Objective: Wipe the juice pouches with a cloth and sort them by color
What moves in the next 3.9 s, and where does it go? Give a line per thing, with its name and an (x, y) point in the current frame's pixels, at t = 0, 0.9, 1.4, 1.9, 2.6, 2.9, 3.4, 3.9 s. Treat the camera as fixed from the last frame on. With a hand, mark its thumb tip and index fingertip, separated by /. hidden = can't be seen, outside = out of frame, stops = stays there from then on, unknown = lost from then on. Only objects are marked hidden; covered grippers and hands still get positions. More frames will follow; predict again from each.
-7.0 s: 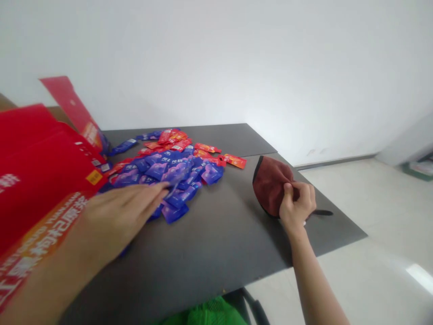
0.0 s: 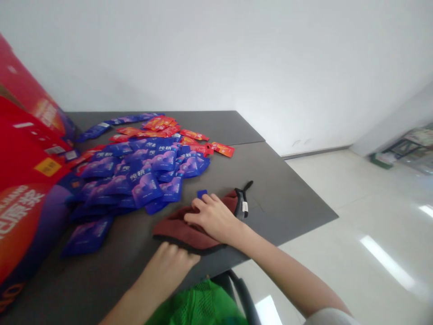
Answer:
brown cloth with black trim: (193, 227) (223, 189) (224, 195) (255, 183) (222, 193) (206, 237) (239, 192) (239, 192)
blue juice pouch: hidden (218, 234) (224, 234) (210, 224) (222, 235) (216, 210) (149, 147) (148, 150)
right hand: (187, 221)/(186, 218) (216, 194)/(215, 195) (218, 197)/(219, 199) (258, 177)/(258, 176) (219, 193)/(218, 193) (215, 232)/(214, 236) (241, 183)/(240, 186) (242, 183)/(241, 184)

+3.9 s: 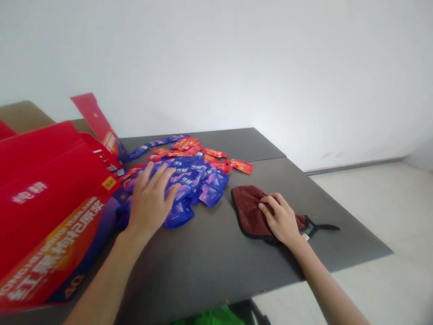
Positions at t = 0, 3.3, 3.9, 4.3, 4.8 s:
brown cloth with black trim: (258, 213) (218, 262) (221, 240) (222, 255) (273, 209)
blue juice pouch: (137, 153) (228, 223) (242, 277) (229, 225) (228, 250)
left hand: (180, 187)/(175, 174) (227, 297)/(231, 282) (228, 292)/(234, 282) (226, 294)/(233, 294) (213, 267)/(207, 252)
right hand: (262, 204)/(260, 205) (214, 247)/(210, 247) (221, 234)/(217, 233) (224, 250)/(222, 251) (287, 198)/(288, 204)

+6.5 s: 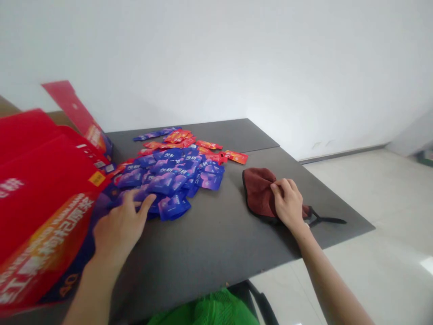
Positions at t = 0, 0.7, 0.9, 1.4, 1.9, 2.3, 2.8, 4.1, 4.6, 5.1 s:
brown cloth with black trim: (265, 193) (271, 196) (308, 181) (333, 191) (251, 206) (248, 184) (239, 216) (268, 221) (257, 194) (284, 184)
red juice pouch: (236, 157) (236, 157) (236, 157) (245, 164) (248, 189) (251, 217) (264, 244) (236, 234) (250, 230) (274, 205)
right hand: (274, 185)/(273, 189) (282, 187)/(279, 190) (340, 184)/(334, 188) (364, 194)/(359, 196) (257, 202)/(253, 192) (249, 187)/(245, 186) (243, 209)/(238, 210) (274, 203)/(274, 207) (260, 183)/(260, 184) (285, 180)/(283, 182)

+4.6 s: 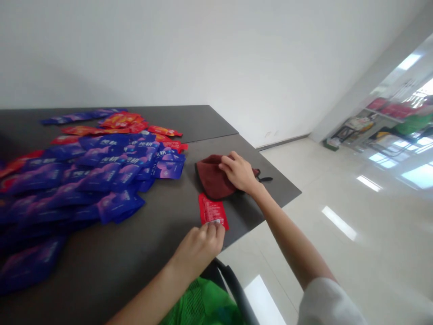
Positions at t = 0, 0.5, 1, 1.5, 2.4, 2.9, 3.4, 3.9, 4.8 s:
brown cloth with black trim: (219, 177) (243, 166) (265, 168) (265, 170) (265, 169) (267, 167) (218, 212) (188, 217) (186, 226)
red juice pouch: (213, 211) (233, 184) (225, 168) (219, 151) (224, 153) stops
red juice pouch: (174, 145) (174, 145) (174, 145) (174, 145) (185, 144) (195, 223) (187, 253) (191, 255) (196, 194)
left hand: (213, 230)/(219, 227) (227, 186)/(227, 191) (233, 174)/(226, 175) (239, 157)/(234, 145) (206, 128)/(207, 126) (204, 167)/(211, 163) (186, 287)/(192, 251) (166, 289)/(192, 269) (202, 236)/(210, 239)
right hand: (221, 165)/(221, 167) (243, 162)/(243, 163) (274, 158)/(271, 161) (276, 161)/(273, 165) (274, 162)/(272, 164) (281, 160)/(279, 164) (232, 198)/(229, 202) (181, 211)/(177, 211) (193, 210)/(191, 212)

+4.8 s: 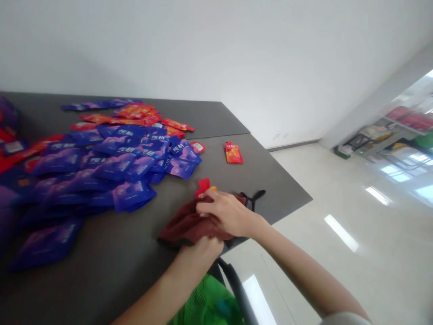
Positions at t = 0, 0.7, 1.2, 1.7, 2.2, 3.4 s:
brown cloth with black trim: (196, 224) (202, 195) (238, 158) (202, 233) (205, 216) (280, 176)
red juice pouch: (206, 192) (218, 218) (208, 214) (211, 195) (210, 192) (229, 149)
left hand: (210, 235)/(217, 239) (211, 232)/(218, 228) (192, 231)/(176, 219) (211, 246)/(212, 232) (208, 240)/(217, 241) (233, 153)/(226, 157)
right hand: (204, 209)/(201, 210) (199, 192)/(195, 190) (254, 149)/(250, 146) (206, 223)/(196, 221) (215, 207)/(211, 209) (298, 176)/(293, 174)

